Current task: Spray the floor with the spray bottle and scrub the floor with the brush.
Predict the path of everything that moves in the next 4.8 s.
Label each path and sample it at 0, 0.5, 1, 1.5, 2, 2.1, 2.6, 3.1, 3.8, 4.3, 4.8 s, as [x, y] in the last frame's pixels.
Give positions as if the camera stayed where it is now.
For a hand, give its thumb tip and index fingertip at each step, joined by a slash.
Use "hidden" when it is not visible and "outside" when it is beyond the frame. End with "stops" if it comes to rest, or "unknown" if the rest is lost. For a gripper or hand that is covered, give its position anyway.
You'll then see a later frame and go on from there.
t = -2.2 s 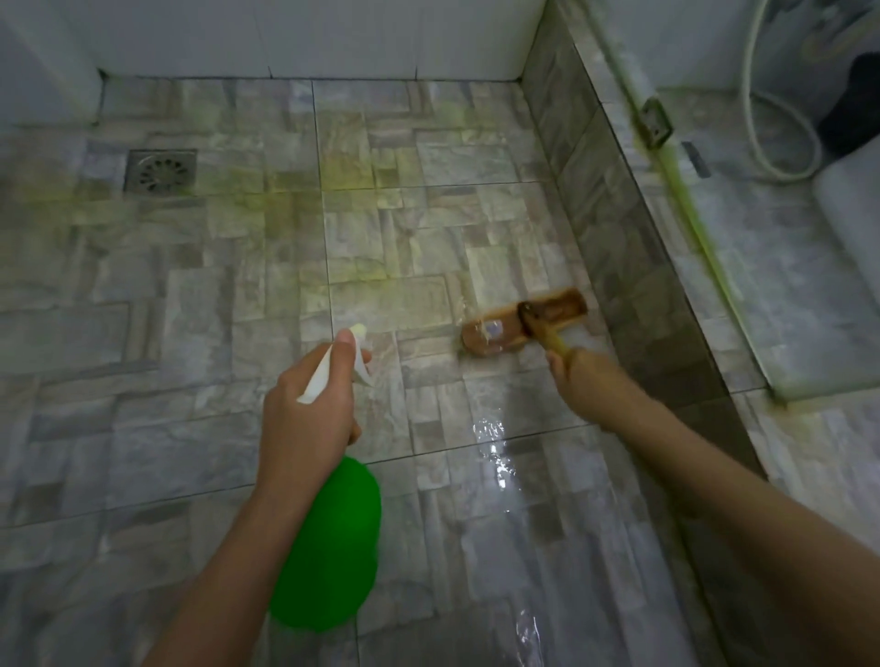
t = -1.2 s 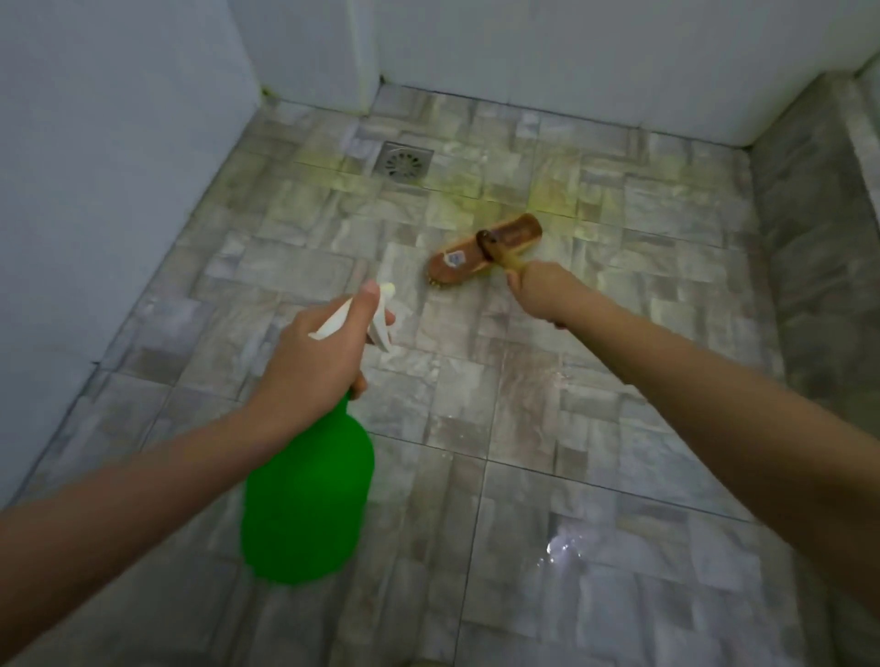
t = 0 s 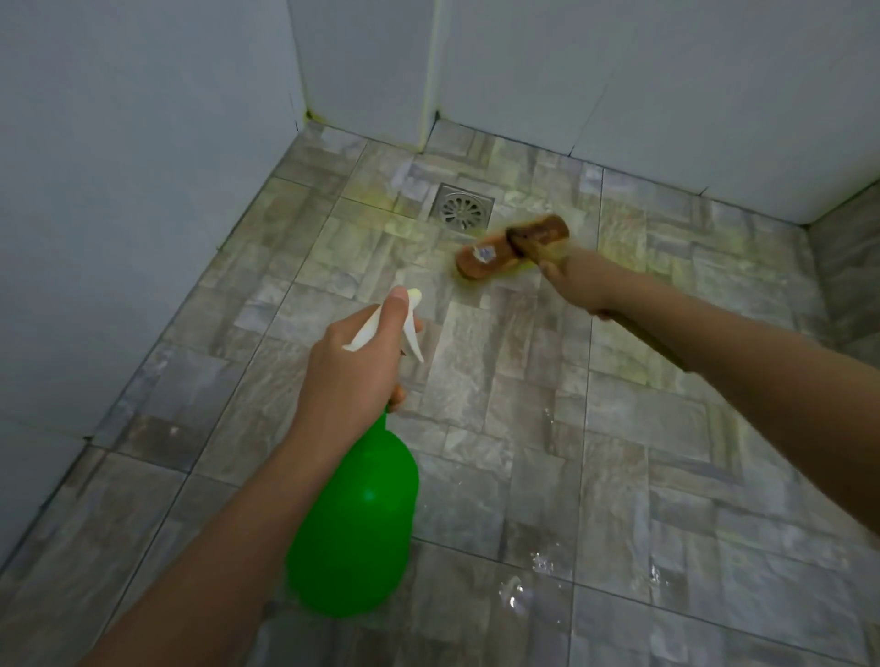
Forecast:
green spray bottle with white trigger: [362, 498] [353, 488] [333, 506] [289, 652] outside outside outside [71, 615] [118, 530] [119, 522] [157, 508]
brown scrub brush with wooden handle: [516, 246] [479, 218] [483, 270] [486, 368] [299, 357] [305, 373] [274, 352] [312, 234] [349, 205] [338, 182] [390, 187]
left hand: [395, 283]/[429, 323] [381, 283]/[415, 325] [357, 285]/[397, 319] [317, 378]/[361, 404] [83, 511]/[159, 523] [18, 526]/[118, 519] outside/[50, 498] [32, 354]/[123, 379] [81, 298]/[165, 330] [77, 285]/[159, 315] [123, 274]/[200, 301]
right hand: [546, 260]/[568, 288] [503, 233]/[527, 266] [504, 295]/[518, 321] [507, 400]/[520, 416] [328, 388]/[344, 393] [333, 402]/[357, 403] [313, 367]/[349, 377] [342, 234]/[383, 255] [381, 197]/[423, 206] [366, 172]/[412, 183] [419, 183]/[466, 198]

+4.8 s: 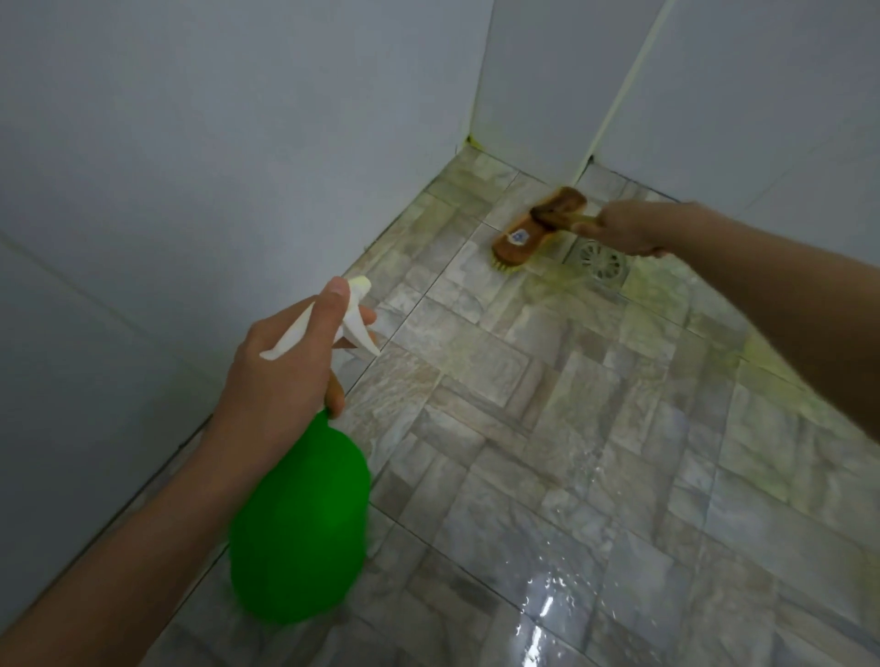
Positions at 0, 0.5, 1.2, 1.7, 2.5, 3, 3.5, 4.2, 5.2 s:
green spray bottle with white trigger: [308, 498] [346, 530] [394, 569] [407, 627] [402, 643] [407, 584] [405, 563] [309, 648] outside
brown scrub brush with wooden handle: [540, 224] [532, 239] [626, 347] [734, 484] [632, 377] [654, 347] [655, 305] [580, 366] [357, 521]
left hand: [331, 271]/[384, 309] [391, 300]/[438, 335] [441, 321]/[483, 361] [486, 361]/[523, 408] [481, 379]/[516, 422] [463, 352]/[505, 395] [461, 339]/[499, 384] [377, 379]/[413, 418] outside
right hand: [573, 226]/[617, 249] [562, 251]/[585, 271] [656, 368]/[679, 410] [773, 518]/[818, 583] [665, 405]/[668, 431] [695, 362]/[687, 381] [686, 319]/[709, 359] [611, 395]/[632, 432] [394, 550]/[435, 549]

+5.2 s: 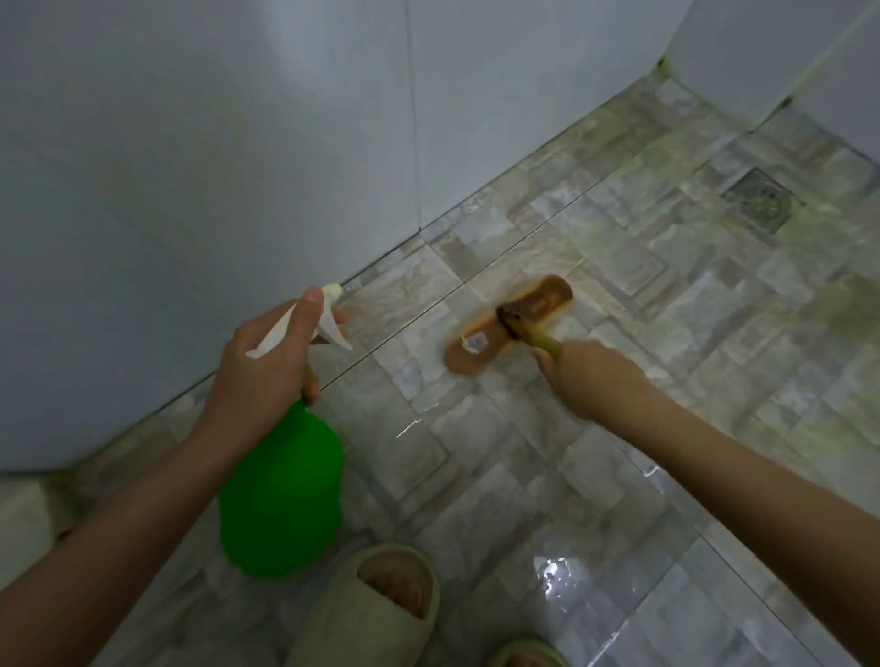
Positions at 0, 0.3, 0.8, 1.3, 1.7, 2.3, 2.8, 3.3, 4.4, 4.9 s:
green spray bottle with white trigger: [286, 474] [255, 530] [176, 604] [152, 649] [205, 619] [327, 553] [423, 511] [483, 529] [680, 596] [688, 610]
brown scrub brush with wooden handle: [510, 323] [464, 337] [429, 388] [437, 426] [559, 474] [607, 490] [664, 445] [725, 433] outside outside
left hand: [313, 283]/[348, 304] [283, 331]/[317, 347] [198, 392]/[249, 409] [190, 434]/[243, 437] [259, 418]/[302, 432] [436, 387]/[445, 415] [541, 369]/[543, 405] [630, 398]/[614, 425] outside/[832, 561] outside/[854, 593]
right hand: [536, 344]/[558, 362] [496, 364]/[520, 380] [468, 414]/[504, 430] [473, 454]/[509, 465] [604, 524]/[639, 543] [638, 543]/[666, 569] [681, 500]/[704, 539] [734, 488]/[743, 523] outside outside

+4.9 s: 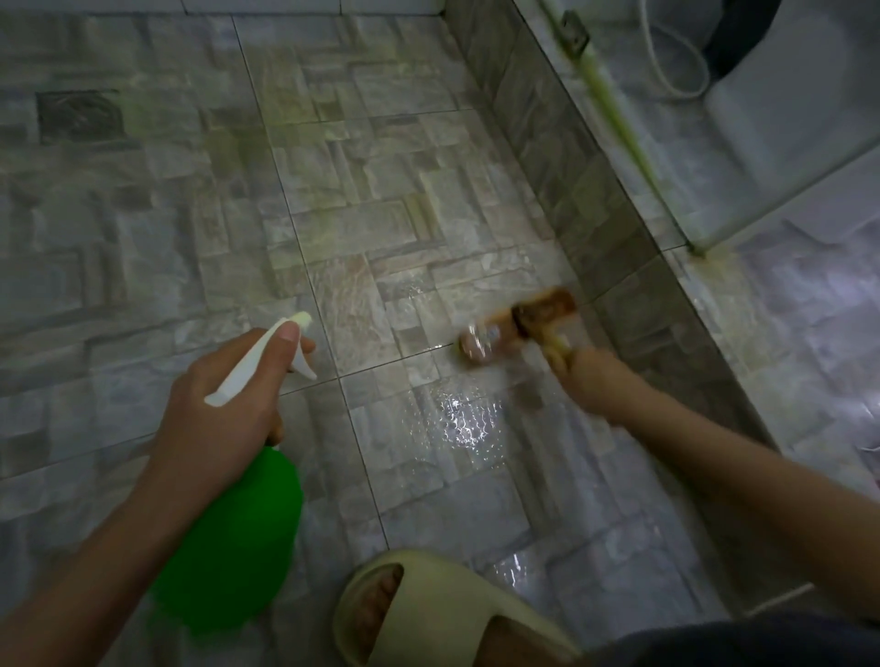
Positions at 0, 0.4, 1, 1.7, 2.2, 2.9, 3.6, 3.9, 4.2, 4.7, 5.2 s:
green spray bottle with white trigger: [242, 523] [246, 523] [212, 550] [102, 583] outside outside outside [4, 417] [31, 336] [133, 272] [173, 281]
brown scrub brush with wooden handle: [520, 325] [537, 318] [521, 283] [321, 298] [172, 274] [228, 301] [300, 240] [262, 184] [307, 190] [245, 137] [168, 113]
left hand: [284, 318]/[319, 351] [288, 310]/[323, 333] [245, 330]/[283, 359] [76, 361]/[143, 378] outside outside outside/[38, 279] [23, 181]/[89, 231] [49, 115]/[107, 170] [24, 73]/[87, 123] [68, 121]/[125, 153]
right hand: [549, 350]/[566, 374] [564, 343]/[580, 367] [549, 309]/[566, 331] [353, 319]/[387, 330] [212, 290]/[259, 300] [265, 320]/[313, 332] [335, 252]/[373, 277] [295, 197]/[334, 219] [341, 198]/[373, 218] [279, 146]/[316, 165] [206, 123]/[242, 137]

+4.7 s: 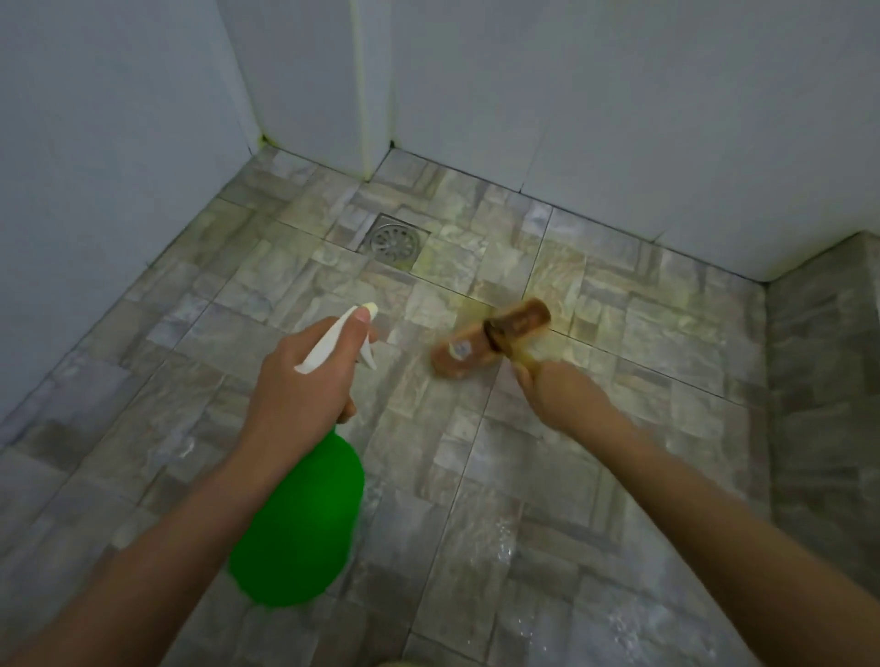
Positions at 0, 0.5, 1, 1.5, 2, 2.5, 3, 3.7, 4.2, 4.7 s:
green spray bottle with white trigger: [308, 503] [332, 522] [350, 510] [359, 504] [396, 493] [399, 468] [381, 457] [314, 443] [260, 471] [268, 491]
brown scrub brush with wooden handle: [492, 337] [448, 286] [467, 313] [566, 426] [697, 450] [711, 386] [564, 285] [500, 298] [434, 251] [409, 239]
left hand: [359, 304]/[376, 334] [364, 330]/[385, 363] [404, 321]/[395, 380] [398, 317]/[417, 355] [433, 315]/[458, 345] [430, 289]/[459, 323] [402, 284]/[438, 307] [317, 276]/[353, 295] [260, 292]/[304, 318] [268, 308]/[314, 339]
right hand: [514, 363]/[536, 392] [470, 308]/[490, 328] [497, 335]/[515, 354] [596, 465]/[612, 500] [717, 486]/[720, 507] [736, 416]/[740, 432] [596, 309]/[621, 335] [528, 308]/[558, 328] [453, 260]/[475, 279] [430, 247]/[453, 262]

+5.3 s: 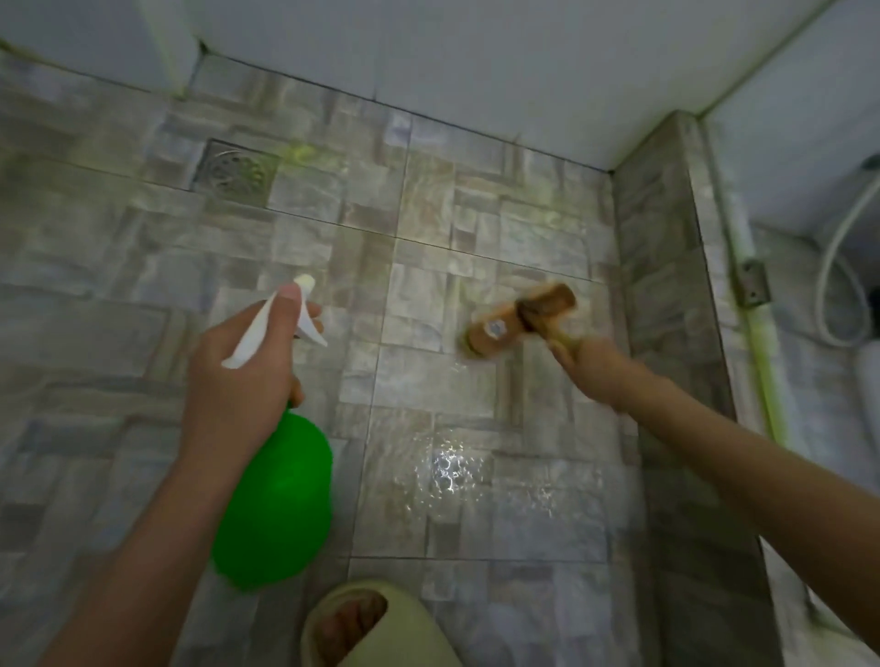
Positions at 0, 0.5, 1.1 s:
green spray bottle with white trigger: [280, 481] [335, 512] [214, 523]
brown scrub brush with wooden handle: [523, 318] [508, 343] [375, 248]
left hand: [280, 272]/[325, 300] [360, 315]/[390, 342] [194, 301]/[246, 321]
right hand: [554, 346]/[570, 369] [531, 375]/[545, 403] [394, 272]/[410, 294]

